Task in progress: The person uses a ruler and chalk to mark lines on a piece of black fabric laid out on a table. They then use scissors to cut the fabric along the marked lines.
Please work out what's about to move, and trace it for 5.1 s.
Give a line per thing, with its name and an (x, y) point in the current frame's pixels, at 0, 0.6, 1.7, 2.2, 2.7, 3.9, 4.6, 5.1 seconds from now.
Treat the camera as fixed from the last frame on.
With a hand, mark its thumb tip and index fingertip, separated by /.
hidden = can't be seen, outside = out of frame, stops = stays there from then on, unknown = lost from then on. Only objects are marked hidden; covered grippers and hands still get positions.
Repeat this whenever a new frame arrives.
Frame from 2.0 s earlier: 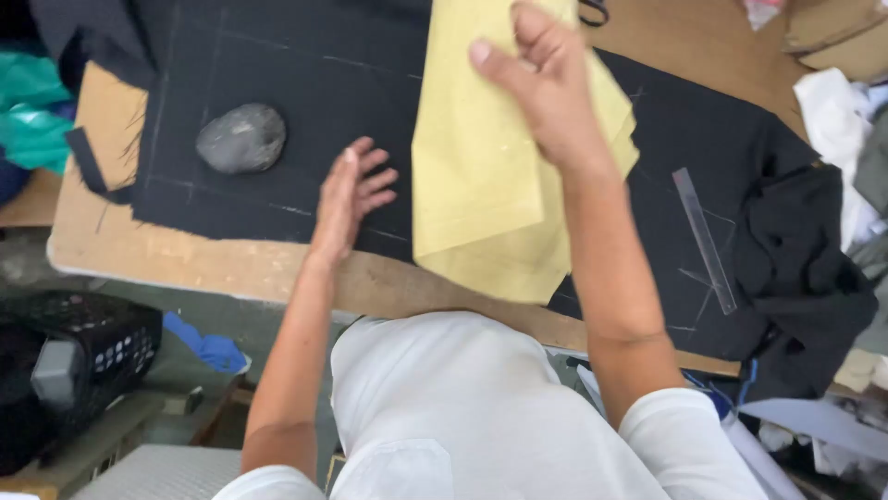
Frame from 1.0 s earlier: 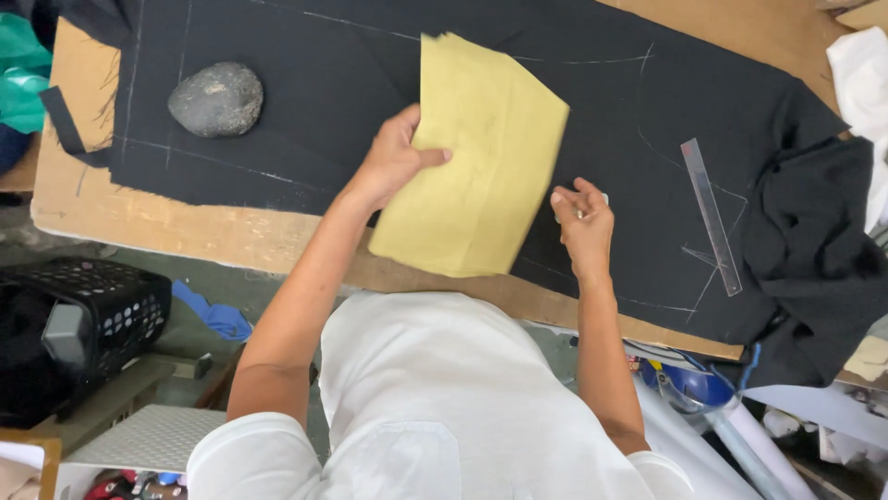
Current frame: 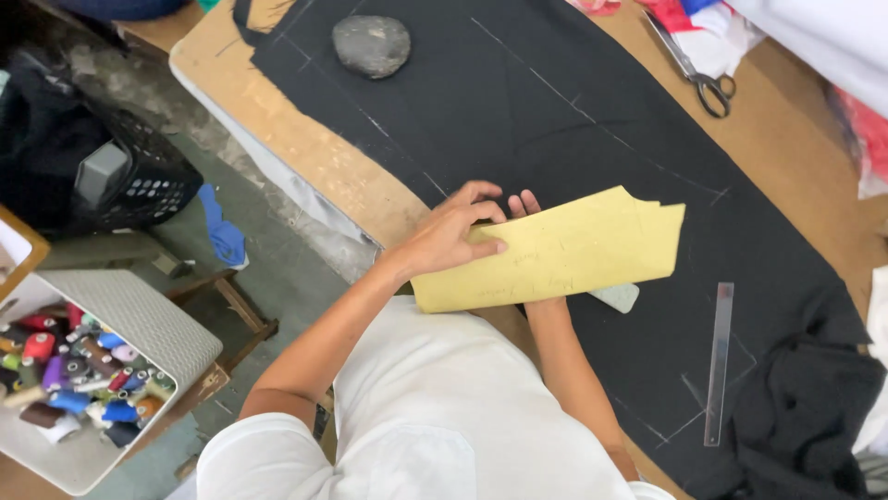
yellow paper pattern: (552, 253) (500, 233) outside outside outside outside outside (436, 91)
clear plastic ruler: (719, 364) (719, 364) (719, 364) (719, 364) (726, 351) hidden (763, 370) (763, 370)
white tailor's chalk: hidden (541, 274) (478, 219) (585, 266) hidden hidden hidden hidden
left hand: (503, 252)/(503, 227) (483, 251)/(482, 222) unknown
right hand: (556, 209)/(520, 191) (530, 247)/(525, 231) (461, 204)/(455, 198) (573, 241)/(573, 229) (706, 372)/(732, 371) (611, 269)/(608, 260) (556, 247)/(553, 243) (753, 381)/(751, 378)

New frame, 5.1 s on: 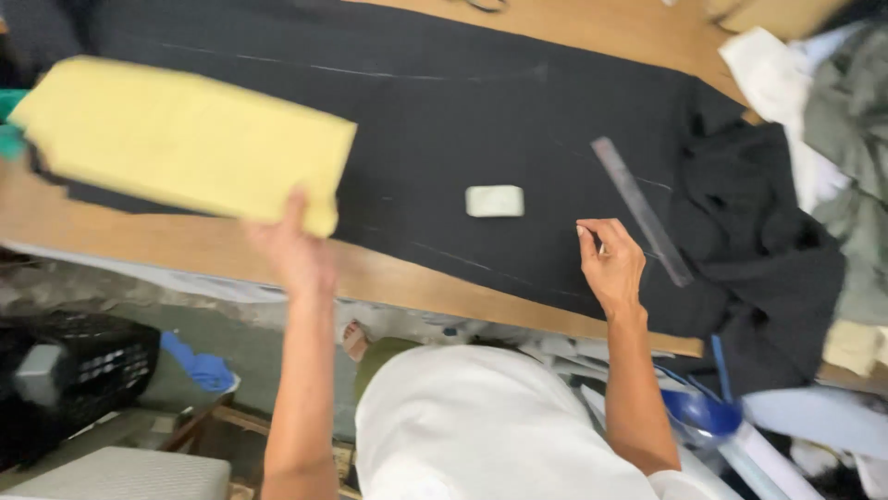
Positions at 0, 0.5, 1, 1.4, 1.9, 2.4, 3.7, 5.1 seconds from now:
yellow paper pattern: (187, 142) (596, 45) hidden hidden hidden hidden (621, 4) (621, 4)
clear plastic ruler: (642, 211) (642, 211) (597, 203) (572, 161) (558, 155) (556, 154) (553, 155) (546, 159)
white tailor's chalk: hidden (692, 315) (684, 269) (678, 233) (671, 190) (638, 154) (628, 154) (618, 150)
left hand: (297, 190)/(244, 188) (626, 64)/(578, 57) (601, 247)/(605, 229) (596, 214)/(597, 187) (607, 205)/(609, 170) (606, 201)/(610, 167) (613, 200)/(609, 164) (608, 207)/(609, 167)
right hand: (582, 231)/(578, 230) (677, 294)/(673, 290) (632, 214)/(626, 205) (654, 186)/(651, 177) (667, 175)/(651, 165) (636, 159)/(634, 140) (630, 160)/(622, 150) (618, 154)/(611, 144)

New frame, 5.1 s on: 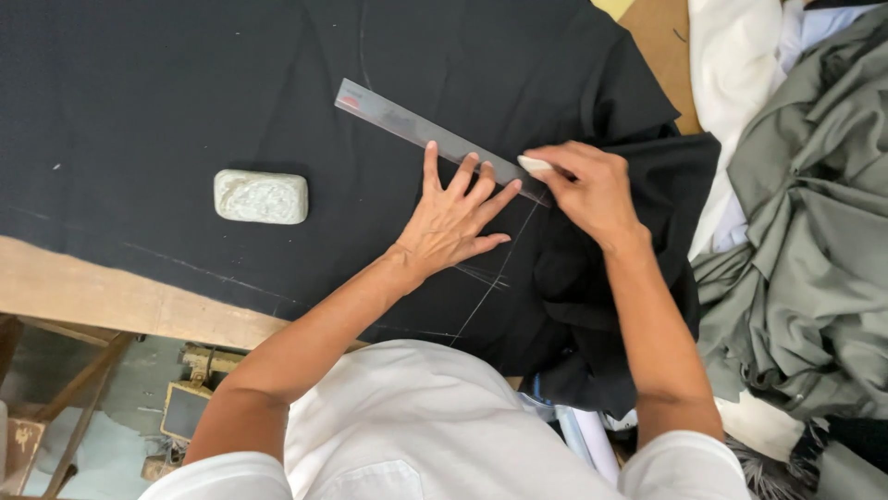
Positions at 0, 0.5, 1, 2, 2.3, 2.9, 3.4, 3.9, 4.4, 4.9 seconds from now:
clear plastic ruler: (441, 143) (445, 142) (432, 142) (423, 131) (412, 135) (414, 135) (411, 139) (407, 134) stops
white tailor's chalk: (534, 165) (563, 181) (447, 124) (410, 101) (409, 105) (410, 104) (391, 89) (392, 91) (393, 88) (380, 67)
left hand: (509, 234)/(521, 181) (506, 231)/(521, 180) (507, 235)/(519, 181) (493, 229)/(501, 176) (459, 204)/(436, 146) (440, 197)/(421, 140) (441, 174)/(414, 136) (444, 167)/(386, 116) (439, 164)/(384, 113) (433, 166)/(382, 111)
right hand: (534, 169)/(524, 155) (565, 184)/(555, 175) (451, 129)/(435, 116) (415, 110)/(394, 90) (415, 110)/(392, 92) (415, 111)/(391, 89) (399, 98)/(379, 76) (399, 99)/(380, 75) (400, 100)/(382, 76) (386, 83)/(371, 52)

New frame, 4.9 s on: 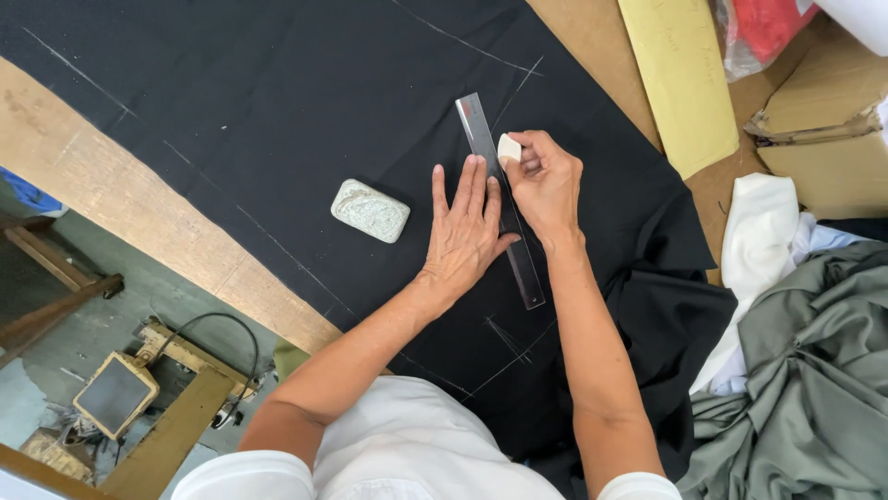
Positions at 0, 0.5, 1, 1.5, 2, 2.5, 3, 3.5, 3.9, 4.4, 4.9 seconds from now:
clear plastic ruler: (502, 201) (493, 197) (493, 196) (490, 194) (483, 183) (483, 174) (483, 162) (487, 153) (490, 144) (494, 136) (491, 135)
white tailor's chalk: (509, 149) (510, 149) (511, 150) (510, 142) (514, 142) (516, 135) (516, 140) (521, 130) (521, 131) (520, 132) (552, 80)
left hand: (516, 237)/(497, 180) (501, 233)/(492, 172) (498, 232)/(492, 170) (493, 232)/(491, 169) (479, 223)/(488, 159) (473, 221)/(488, 158) (465, 210)/(490, 148) (462, 202)/(492, 141) (463, 192)/(496, 133) (466, 184)/(499, 126) (465, 182)/(498, 128)
right hand: (507, 161)/(509, 136) (507, 162)/(509, 133) (508, 162)/(511, 133) (508, 152)/(515, 124) (508, 155)/(517, 128) (509, 149)/(523, 121) (510, 151)/(525, 124) (514, 141)/(534, 115) (515, 140)/(534, 115) (514, 140)/(534, 117) (543, 92)/(562, 67)

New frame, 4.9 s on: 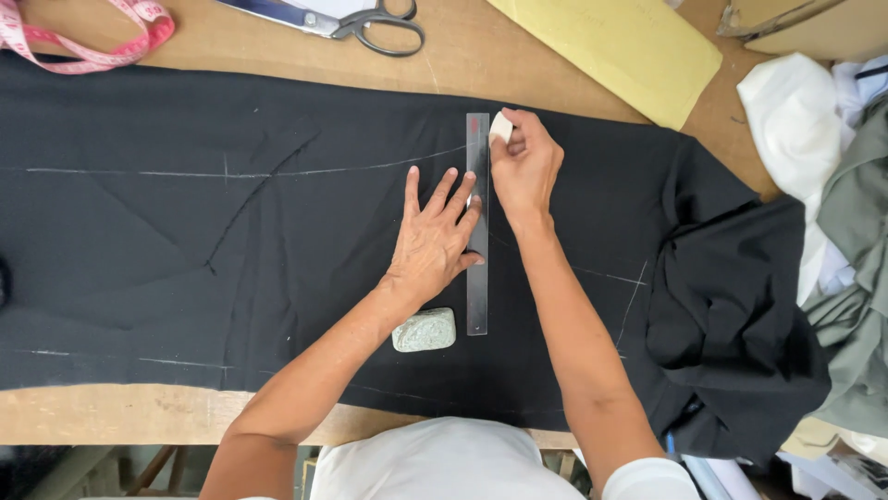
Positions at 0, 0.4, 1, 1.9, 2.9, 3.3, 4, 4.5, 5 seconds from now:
yellow paper pattern: (610, 47) (610, 47) (610, 47) (610, 47) (610, 47) (610, 47) (588, 16) (597, 96) (544, 267)
clear plastic ruler: (477, 224) (478, 235) (500, 340) (672, 353) (533, 374) (581, 410) stops
white tailor's chalk: (501, 128) (505, 114) (535, 369) (670, 388) (581, 376) (684, 207) hidden hidden hidden
left hand: (479, 259)/(479, 201) (484, 265)/(480, 206) (483, 369)/(483, 348) (542, 465)/(556, 424) (504, 455)/(517, 443) (457, 456)/(476, 447) (473, 348)/(500, 338) (596, 241)/(545, 176) (536, 324)/(514, 293)
right hand: (499, 141)/(503, 114) (503, 127)/(510, 100) (498, 370)/(532, 352) (643, 373)/(644, 374) (555, 374)/(556, 369) (658, 199)/(665, 184) (672, 64)/(703, 28) (647, 198)/(655, 190) (583, 292)/(578, 281)

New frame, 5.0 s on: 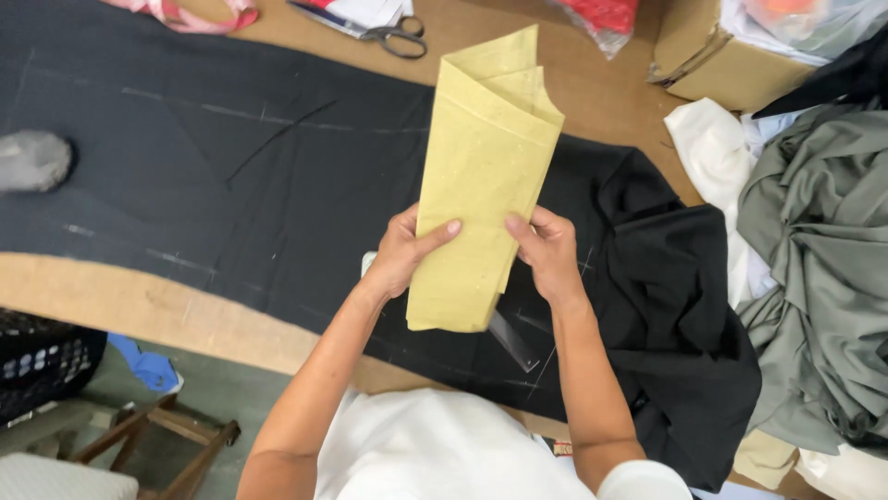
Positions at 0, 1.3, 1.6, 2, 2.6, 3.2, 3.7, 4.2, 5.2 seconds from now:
yellow paper pattern: (479, 187) (418, 243) (437, 236) (415, 230) (392, 230) (385, 228) (396, 235) (377, 249) (566, 103)
left hand: (466, 224)/(454, 205) (395, 243)/(390, 252) (339, 243)/(329, 245) (296, 249)/(288, 245) (264, 256)/(255, 246) (254, 256)/(244, 247) (281, 250)/(273, 244) (313, 246)/(311, 244) (390, 242)/(393, 226)
right hand: (509, 216)/(508, 212) (424, 265)/(429, 264) (548, 224)/(548, 223) (563, 237)/(562, 231) (565, 255)/(569, 246) (567, 265)/(573, 258) (541, 250)/(542, 243) (439, 236)/(447, 222) (549, 134)/(559, 140)

